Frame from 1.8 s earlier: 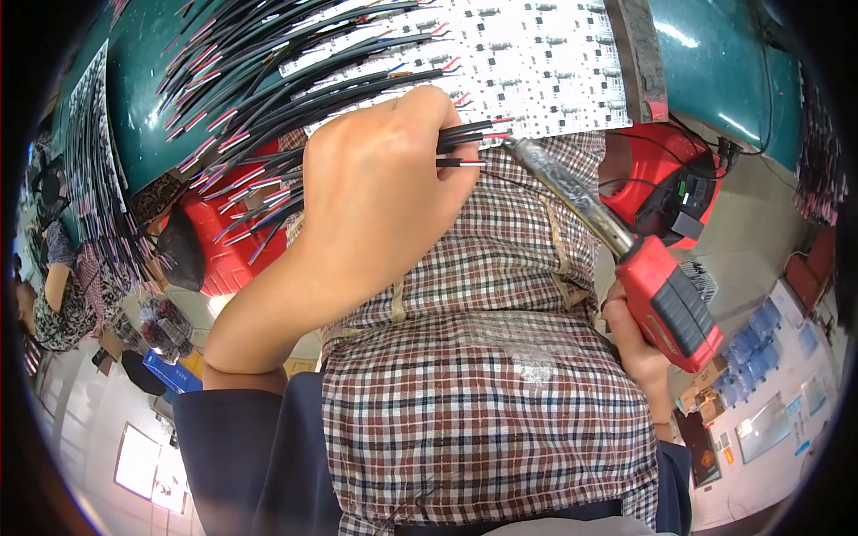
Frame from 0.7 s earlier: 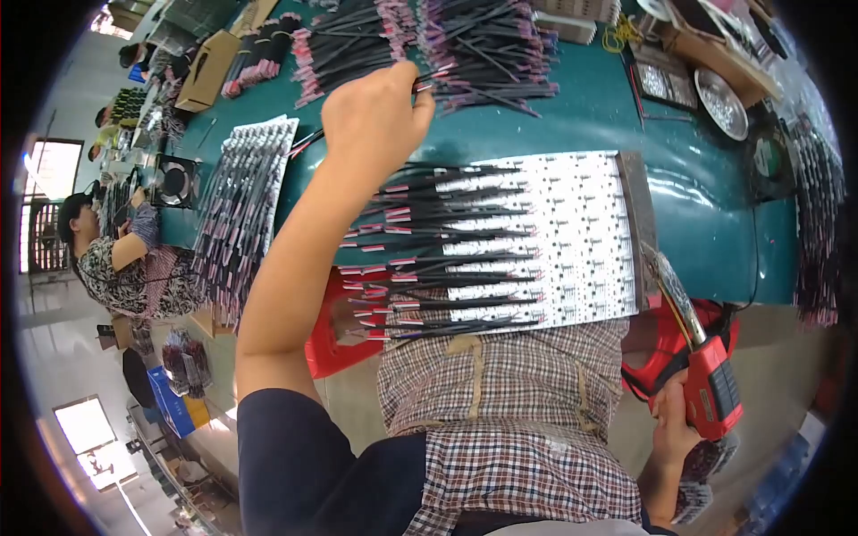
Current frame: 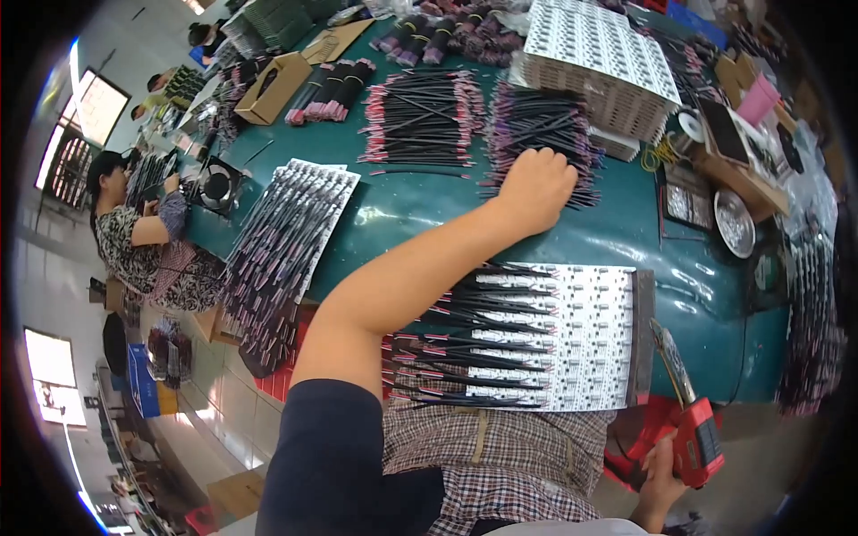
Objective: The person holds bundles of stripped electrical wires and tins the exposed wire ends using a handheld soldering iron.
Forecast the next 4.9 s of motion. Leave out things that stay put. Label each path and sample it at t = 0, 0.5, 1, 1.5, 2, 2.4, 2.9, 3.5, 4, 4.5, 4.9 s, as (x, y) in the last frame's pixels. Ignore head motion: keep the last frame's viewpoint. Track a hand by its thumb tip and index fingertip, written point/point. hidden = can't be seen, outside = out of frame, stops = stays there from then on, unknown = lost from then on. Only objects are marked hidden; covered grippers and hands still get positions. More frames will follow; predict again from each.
red soldering gun: (693, 422) (697, 406) (700, 399) (708, 379) (689, 345) (648, 331) (643, 331) (646, 340) (645, 341) (668, 341) (661, 363)
bunch of black wires with blue and orange tips: (539, 185) (536, 186) (478, 143) (495, 144) (527, 237) (511, 255) (511, 258) (514, 254) (514, 255) (521, 252) (511, 270)
left hand: (551, 195)/(559, 184) (551, 183)/(556, 175) (499, 134)/(488, 115) (509, 125)/(518, 126) (572, 243)/(557, 230) (556, 266)/(544, 253) (556, 267)/(544, 252) (552, 262)/(543, 247) (554, 263)/(543, 251) (558, 247)/(551, 245) (557, 279)/(551, 267)
right hand: (663, 439)/(667, 430) (671, 426)/(675, 417) (670, 418)/(672, 410) (674, 398)/(674, 392) (658, 371)/(662, 362) (619, 363)/(629, 341) (618, 361)/(625, 347) (613, 371)/(620, 355) (611, 374)/(619, 361) (634, 367)/(647, 355) (624, 391)/(636, 377)

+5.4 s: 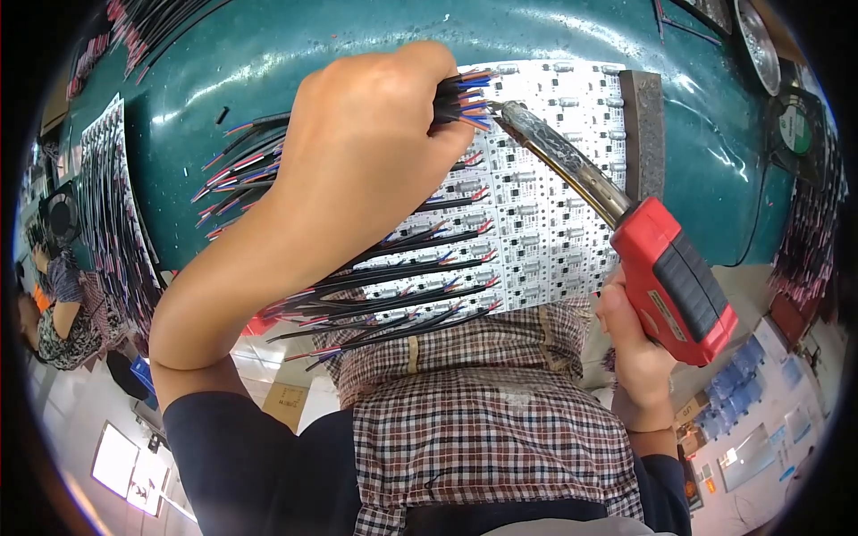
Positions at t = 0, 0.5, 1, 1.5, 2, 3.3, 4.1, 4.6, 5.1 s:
red soldering gun: (650, 245) (658, 250) (649, 255) (676, 261) (675, 286) (645, 282) (644, 283) (656, 289) (653, 283)
bunch of black wires with blue and orange tips: (355, 123) (358, 125) (360, 115) (355, 112) (374, 144) (380, 148) (379, 148) (379, 148) (377, 141)
left hand: (465, 110)/(433, 93) (462, 112)/(430, 95) (465, 108)/(432, 91) (459, 100)/(441, 78) (476, 128)/(463, 102) (473, 146)/(449, 125) (474, 146)/(452, 116) (473, 148)/(455, 110) (462, 134)/(451, 110)
right hand: (602, 292)/(613, 272) (591, 304)/(610, 273) (587, 307)/(604, 278) (616, 300)/(636, 261) (617, 320)/(631, 296) (584, 328)/(597, 300) (583, 328)/(595, 301) (591, 326)/(603, 304) (586, 325)/(602, 293)

